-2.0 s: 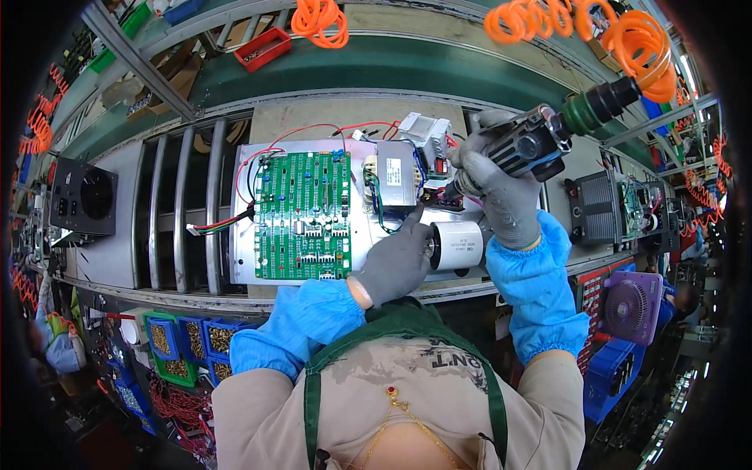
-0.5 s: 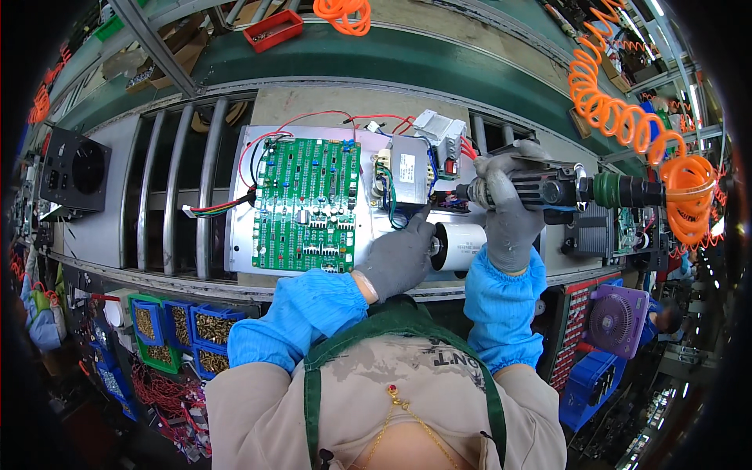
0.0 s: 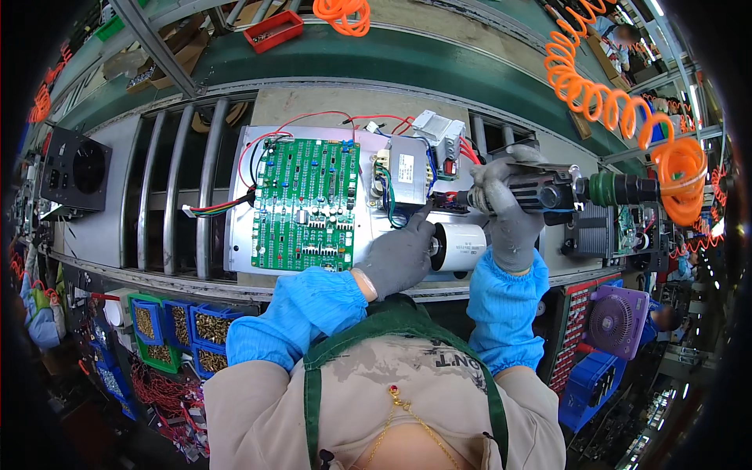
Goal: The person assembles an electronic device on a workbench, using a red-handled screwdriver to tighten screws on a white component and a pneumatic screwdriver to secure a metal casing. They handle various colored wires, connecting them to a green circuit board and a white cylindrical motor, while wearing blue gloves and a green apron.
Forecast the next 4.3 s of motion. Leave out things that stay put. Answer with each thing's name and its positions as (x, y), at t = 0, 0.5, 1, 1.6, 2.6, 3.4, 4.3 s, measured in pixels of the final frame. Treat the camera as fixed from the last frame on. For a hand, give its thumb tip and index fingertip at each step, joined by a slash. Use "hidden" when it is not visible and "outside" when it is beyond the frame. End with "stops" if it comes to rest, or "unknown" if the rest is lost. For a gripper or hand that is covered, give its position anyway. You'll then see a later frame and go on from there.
pneumatic screwdriver: (545, 193) (533, 185) (530, 180) (532, 187) (528, 189) (578, 212) (534, 172)
left hand: (422, 254)/(426, 229) (424, 252)/(426, 231) (418, 256)/(426, 230) (419, 256)/(426, 239) (420, 257)/(428, 243) stops
right hand: (486, 185)/(511, 151) (462, 179)/(485, 150) (467, 183)/(471, 162) (474, 172)/(476, 157) (461, 182)/(490, 166) (547, 188)/(570, 171) (485, 177)/(500, 151)

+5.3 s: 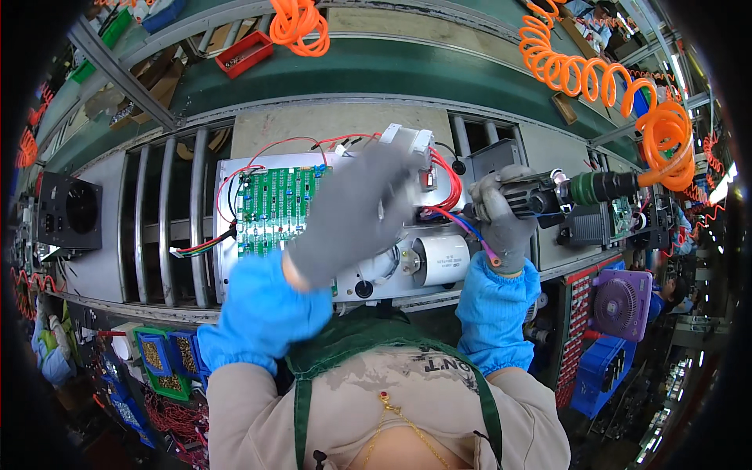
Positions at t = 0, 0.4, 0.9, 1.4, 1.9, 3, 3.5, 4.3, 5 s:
pneumatic screwdriver: (541, 194) (532, 192) (591, 248) (569, 260) (565, 252) (552, 269) (546, 269) (533, 265) (545, 229)
white circuit breaker with red wires: (412, 143) (414, 151) (436, 138) (433, 160) (486, 163) (485, 144) (474, 179) stops
left hand: (416, 191)/(416, 167) (441, 130)/(394, 144) (445, 148)/(413, 106) (431, 195)/(410, 118) (474, 195)/(482, 126) (481, 172)/(481, 112) (469, 200)/(473, 156) (493, 195)/(494, 144) (192, 345)/(185, 344)
right hand: (483, 191)/(501, 168) (476, 190)/(493, 174) (540, 231)/(574, 197) (532, 248)/(553, 221) (534, 249)/(553, 216) (513, 274)/(534, 249) (508, 280)/(529, 252) (524, 248)/(541, 222) (526, 215)/(541, 188)

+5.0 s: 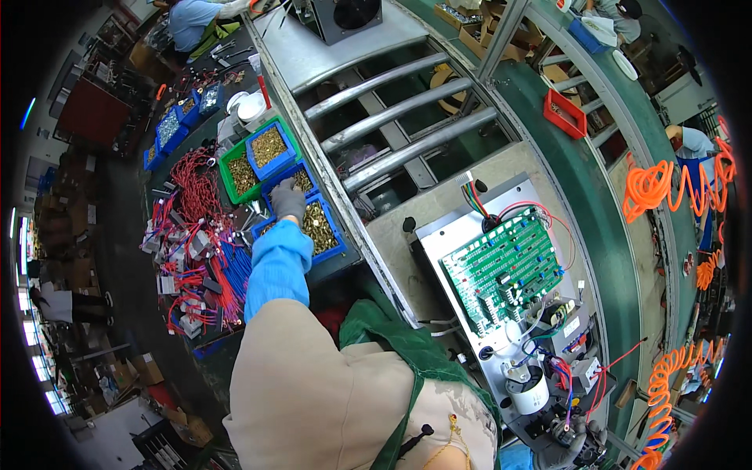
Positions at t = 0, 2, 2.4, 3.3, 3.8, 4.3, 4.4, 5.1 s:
pneumatic screwdriver: (570, 437) (574, 455) outside (576, 466) (575, 465) outside outside outside
brass screw: hidden hidden (550, 391) (553, 386) (552, 392) (557, 393) (561, 392) (566, 412)
left hand: (301, 187)/(297, 178) (532, 311)/(539, 307) (552, 387)/(553, 388) (555, 382)/(556, 377) (554, 387)/(551, 385) (565, 392)/(558, 386) (570, 386)/(564, 378) (500, 350)/(516, 347)
right hand: (575, 420)/(594, 417) (583, 454)/(597, 444) outside outside outside outside outside outside

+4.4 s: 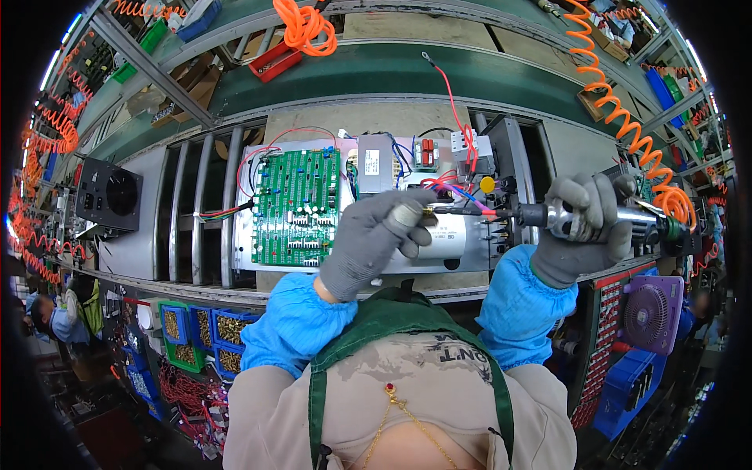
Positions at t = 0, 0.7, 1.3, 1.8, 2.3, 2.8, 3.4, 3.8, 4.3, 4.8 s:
pneumatic screwdriver: (587, 221) (615, 225) (614, 210) (565, 182) (555, 190) (563, 192) (561, 170) (568, 156) (560, 169) (602, 208)
white circuit breaker with red wires: (471, 150) (471, 150) (460, 155) (460, 155) (466, 149) (488, 152) (480, 153) (496, 150) (500, 154) (503, 149)
brass screw: (428, 210) (514, 193) (546, 160) (488, 155) (473, 150) (486, 152) (479, 150) (489, 147) hidden hidden
left hand: (409, 201)/(420, 197) (374, 248)/(382, 230) (465, 180)/(453, 145) (456, 192)/(468, 134) (464, 182)/(451, 137) (472, 188)/(481, 140) (458, 185)/(467, 142) (466, 186)/(482, 142) (471, 187)/(479, 136) (387, 220)/(380, 218)
right hand: (629, 234)/(633, 184) (649, 230)/(650, 202) (641, 220)/(643, 197) (585, 177)/(580, 167) (573, 185)/(569, 178) (584, 187)/(576, 180) (574, 162)/(567, 153) (583, 147)/(573, 136) (582, 161)/(576, 154) (628, 208)/(623, 194)

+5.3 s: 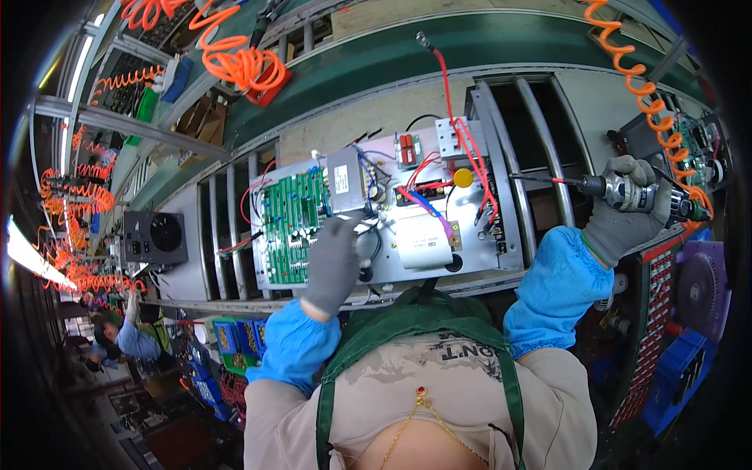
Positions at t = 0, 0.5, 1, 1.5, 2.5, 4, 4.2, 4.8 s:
pneumatic screwdriver: (635, 195) (617, 181) (615, 177) (612, 176) (588, 178) (596, 181) (612, 244) (554, 295)
white circuit breaker with red wires: (457, 139) (457, 139) (457, 139) (457, 139) (426, 149) (439, 144) stops
brass screw: hidden (456, 177) (461, 168) (467, 168) (487, 167) hidden hidden hidden
left hand: (351, 237)/(359, 217) (440, 175)/(451, 161) (449, 172)/(456, 161) (455, 171)/(460, 164) (442, 179)/(433, 127) (452, 179)/(434, 123) (445, 173)/(434, 124) (391, 136)/(378, 104)
right hand: (664, 191)/(660, 169) (661, 175)/(649, 134) (657, 171)/(647, 133) (654, 171)/(644, 136) (607, 166)/(600, 153) (622, 172)/(609, 150) (614, 241)/(604, 223) (543, 289)/(548, 283)

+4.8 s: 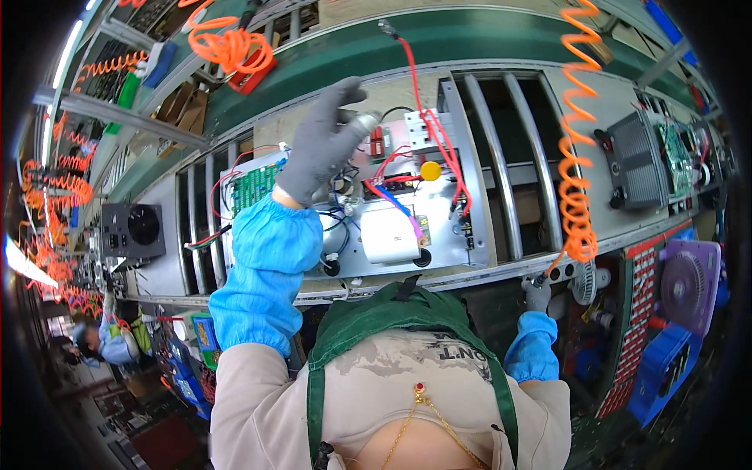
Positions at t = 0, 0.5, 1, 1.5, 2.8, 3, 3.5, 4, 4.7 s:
left hand: (376, 121)/(364, 90) (343, 172)/(351, 154) (378, 178)/(380, 162) (403, 165)/(392, 159) (176, 279)/(170, 250) (209, 310)/(201, 303) (282, 331)/(283, 322) (274, 372)/(277, 368) (300, 406)/(305, 408)
right hand: (526, 282)/(531, 276) (529, 288)/(537, 279) (530, 298)/(523, 291) (453, 175)/(451, 164) (253, 325)/(255, 314) (268, 343)/(267, 337) (277, 329)/(276, 329) (258, 322)/(255, 322) (249, 329)/(248, 328)

